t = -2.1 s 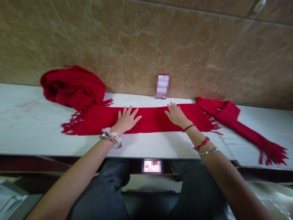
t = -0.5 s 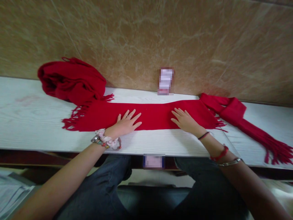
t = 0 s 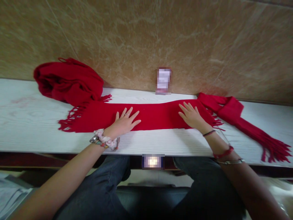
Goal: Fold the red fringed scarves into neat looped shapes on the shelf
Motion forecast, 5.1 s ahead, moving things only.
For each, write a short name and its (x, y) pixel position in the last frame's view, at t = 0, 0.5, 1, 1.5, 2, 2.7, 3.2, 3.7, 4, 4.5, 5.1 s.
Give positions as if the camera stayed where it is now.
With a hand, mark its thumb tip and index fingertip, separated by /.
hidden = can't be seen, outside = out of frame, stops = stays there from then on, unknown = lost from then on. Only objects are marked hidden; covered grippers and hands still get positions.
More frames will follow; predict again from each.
left hand: (139, 121)/(139, 112) (142, 120)/(142, 111) (137, 116)/(132, 108) unknown
right hand: (178, 113)/(177, 106) (160, 124)/(158, 116) (147, 117)/(146, 107) (154, 112)/(154, 107) (152, 112)/(150, 108) (147, 111)/(144, 108) (147, 111)/(143, 108) (147, 112)/(145, 110) (142, 117)/(140, 109) (149, 116)/(150, 108) (146, 116)/(145, 108)

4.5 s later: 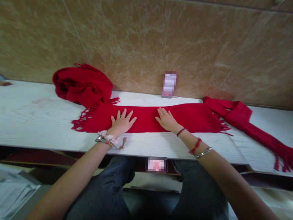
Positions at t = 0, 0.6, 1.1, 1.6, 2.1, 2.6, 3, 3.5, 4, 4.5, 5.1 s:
red fringed scarf: (151, 119) (151, 119) (151, 119) (151, 119) (150, 118) (151, 117) (150, 118) (150, 118) (148, 118) (148, 118) (151, 112)
left hand: (135, 117)/(132, 111) (135, 117)/(132, 111) (137, 118)/(135, 111) (135, 118)/(133, 111) (141, 129)/(145, 128) (141, 126)/(143, 128) (133, 128)/(141, 129) (141, 107)/(142, 107) (144, 109)/(144, 109) (145, 107)/(146, 107) (154, 97)/(153, 96)
right hand: (156, 118)/(156, 110) (153, 119)/(152, 111) (156, 118)/(156, 111) (149, 130)/(147, 121) (160, 132)/(156, 130) (156, 128)/(156, 130) (156, 131)/(156, 132) (149, 132)/(149, 134) (145, 132)/(145, 135) (145, 132)/(145, 134) (156, 124)/(155, 127)

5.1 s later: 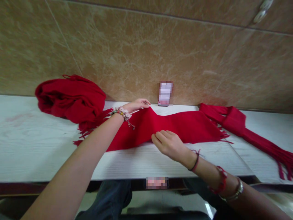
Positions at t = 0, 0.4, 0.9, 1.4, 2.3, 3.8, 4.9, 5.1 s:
red fringed scarf: (149, 124) (188, 118) (191, 127) (188, 125) (180, 120) (179, 125) (180, 128) (180, 128)
left hand: (151, 108)/(150, 106) (191, 91)/(192, 89) (197, 110)/(195, 111) (194, 130)/(192, 119) (157, 120)/(165, 118) (178, 119)/(176, 113) (155, 123)/(152, 124) (155, 124)/(152, 123)
right hand: (155, 138)/(155, 141) (216, 122)/(210, 123) (221, 133)/(215, 131) (216, 134)/(209, 127) (205, 128)/(195, 123) (191, 118)/(188, 113) (165, 153)/(159, 150) (162, 152)/(152, 149)

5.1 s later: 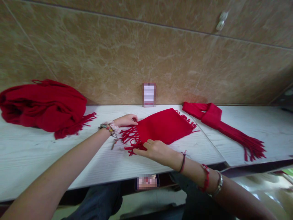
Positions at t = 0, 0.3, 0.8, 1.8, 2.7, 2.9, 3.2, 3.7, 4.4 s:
red fringed scarf: (163, 128) (163, 127) (164, 123) (168, 127) (169, 126) (168, 126) (151, 129) (137, 131) (138, 130)
left hand: (139, 125)/(137, 125) (138, 124)/(140, 120) (142, 112)/(144, 109) (150, 119)/(151, 116) (165, 131)/(164, 120) (164, 138)/(163, 124) (137, 141)/(142, 127) (138, 138)/(136, 126) (135, 145)/(139, 131)
right hand: (144, 152)/(135, 151) (146, 150)/(145, 151) (157, 133)/(154, 132) (171, 116)/(166, 116) (177, 125)/(174, 128) (184, 126)/(181, 128) (169, 131)/(164, 132) (148, 130)/(145, 126) (157, 135)/(155, 131)

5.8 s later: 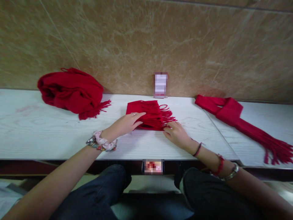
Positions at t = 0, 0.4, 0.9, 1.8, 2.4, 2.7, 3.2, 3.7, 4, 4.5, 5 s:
red fringed scarf: (147, 116) (145, 116) (142, 116) (143, 117) (137, 117) (140, 118) (144, 117) (157, 116) (162, 115) (162, 113) (151, 114)
left hand: (142, 121)/(146, 113) (129, 129)/(142, 118) (136, 111)/(135, 101) (133, 115)/(129, 101) (112, 110)/(108, 97) (120, 112)/(113, 100) (123, 121)/(129, 112) (158, 124)/(164, 114) (162, 112)/(169, 104) (167, 125)/(177, 119) (140, 116)/(152, 113)
right hand: (164, 131)/(164, 132) (164, 131)/(160, 127) (160, 121)/(159, 112) (161, 122)/(160, 114) (177, 122)/(173, 115) (179, 122)/(176, 115) stops

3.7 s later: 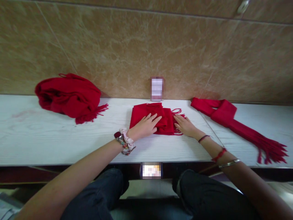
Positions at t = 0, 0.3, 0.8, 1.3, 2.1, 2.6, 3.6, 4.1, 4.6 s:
red fringed scarf: (153, 119) (158, 117) (158, 116) (148, 117) (134, 122) (131, 123) (130, 124) hidden hidden
left hand: (155, 127)/(161, 116) (158, 115)/(165, 106) (163, 127)/(173, 121) (137, 120)/(149, 116) (102, 125)/(116, 122) (93, 132)/(104, 119) (108, 115)/(103, 108) unknown
right hand: (175, 124)/(173, 116) (175, 123)/(172, 116) (175, 123)/(172, 116) (175, 124)/(173, 117) (181, 125)/(177, 117) (191, 125)/(186, 119) (175, 129)/(170, 121) (171, 131)/(166, 124) (170, 132)/(166, 123)

